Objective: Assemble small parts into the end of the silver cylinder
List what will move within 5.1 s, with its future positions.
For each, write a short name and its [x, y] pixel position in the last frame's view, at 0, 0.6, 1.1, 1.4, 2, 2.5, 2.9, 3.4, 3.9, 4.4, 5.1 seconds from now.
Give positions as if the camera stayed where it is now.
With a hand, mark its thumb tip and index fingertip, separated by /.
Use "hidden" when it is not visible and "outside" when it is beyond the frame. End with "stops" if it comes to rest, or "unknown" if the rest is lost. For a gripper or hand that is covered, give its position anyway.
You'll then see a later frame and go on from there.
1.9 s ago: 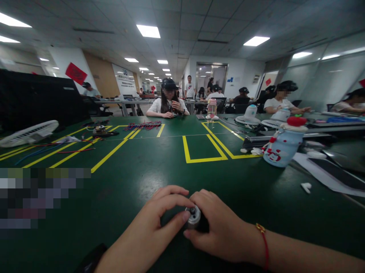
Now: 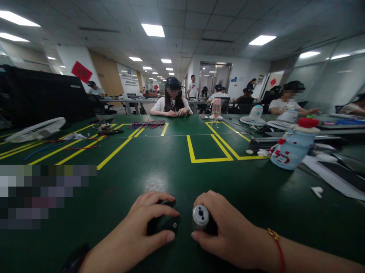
small metal ring: [175, 225] [175, 225] [175, 225] [176, 225] [201, 209] [201, 210] [201, 210] [201, 210] [200, 211] [199, 210] [186, 198]
left hand: [169, 233]/[179, 217] [171, 230]/[178, 219] [171, 228]/[178, 222] [171, 225]/[179, 223] [194, 206]/[210, 208] [184, 208]/[203, 207] [175, 216]/[199, 203] [189, 211]/[203, 206] [195, 211]/[206, 210] [195, 213]/[203, 211] [183, 200]/[189, 201]

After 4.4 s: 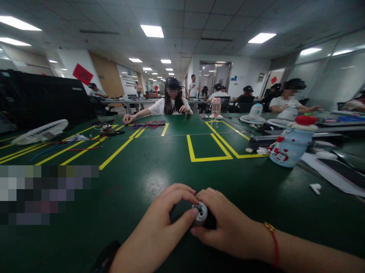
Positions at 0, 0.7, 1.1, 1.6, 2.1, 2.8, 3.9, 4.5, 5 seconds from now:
small metal ring: [198, 207] [185, 195] [176, 221] [175, 221] [175, 221] [174, 223] [199, 208] stops
left hand: [194, 209]/[202, 207] [182, 197]/[188, 199] [170, 221]/[178, 220] [167, 229]/[177, 214] [169, 225]/[177, 215] [169, 223]/[177, 221] [193, 209]/[206, 206] [192, 217]/[205, 208] [188, 214]/[202, 209]

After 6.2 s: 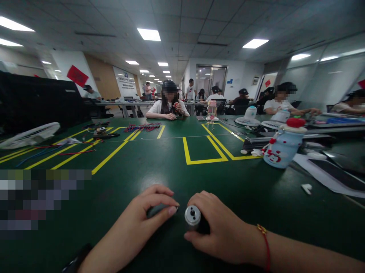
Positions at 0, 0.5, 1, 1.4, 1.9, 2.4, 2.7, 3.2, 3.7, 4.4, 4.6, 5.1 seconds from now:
small metal ring: [177, 208] [169, 225] [169, 225] [175, 210] [193, 208] [193, 212] stops
left hand: [174, 208]/[180, 210] [164, 223]/[173, 224] [165, 226]/[172, 221] [168, 210]/[177, 210] [185, 205]/[197, 208] [185, 207]/[199, 213] [176, 208]/[191, 198] [187, 217]/[200, 204] [186, 219]/[200, 206] [185, 211]/[198, 211] [187, 212]/[199, 209] [190, 211]/[200, 210]

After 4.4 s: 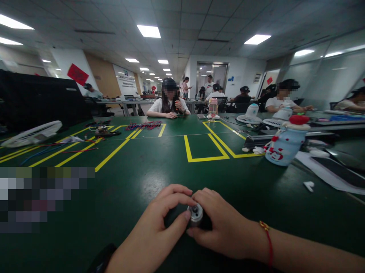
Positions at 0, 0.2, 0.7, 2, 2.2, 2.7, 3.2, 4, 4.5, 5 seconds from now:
small metal ring: [194, 208] [194, 208] [195, 208] [176, 211] [191, 202] [195, 206] [194, 208] [182, 202] [172, 223] [171, 223]
left hand: [187, 208]/[200, 208] [189, 209]/[201, 206] [192, 209]/[202, 207] [171, 209]/[179, 210] [183, 200]/[194, 202] [187, 204]/[201, 209] [188, 210]/[202, 200] [178, 203]/[185, 203] [166, 222]/[178, 219] [168, 228]/[173, 222]

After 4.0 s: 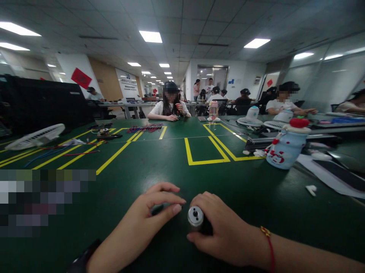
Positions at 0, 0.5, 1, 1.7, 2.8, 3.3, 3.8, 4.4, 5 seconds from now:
small metal ring: [182, 206] [173, 227] [172, 227] [172, 227] [172, 227] [195, 214] [187, 198] [173, 228] [171, 227]
left hand: [179, 206]/[186, 207] [167, 226]/[179, 223] [169, 232]/[173, 225] [168, 233]/[173, 226] [187, 213]/[199, 202] [190, 220]/[198, 213] [183, 202]/[189, 203] [169, 225]/[178, 225] [168, 231]/[174, 224]

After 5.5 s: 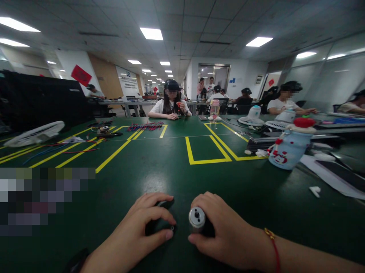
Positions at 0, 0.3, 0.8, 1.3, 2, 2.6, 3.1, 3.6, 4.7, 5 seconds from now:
small metal ring: [172, 227] [182, 212] [198, 213] [198, 214] [198, 213] [172, 228] [172, 228] [172, 228] [198, 213] [197, 212]
left hand: [169, 231]/[174, 227] [177, 213]/[184, 212] [191, 210]/[202, 214] [189, 211]/[207, 215] [195, 212]/[201, 214] [168, 225]/[175, 228] [166, 227]/[177, 220] [167, 228]/[179, 222] [190, 211]/[205, 216] [191, 214]/[201, 199]

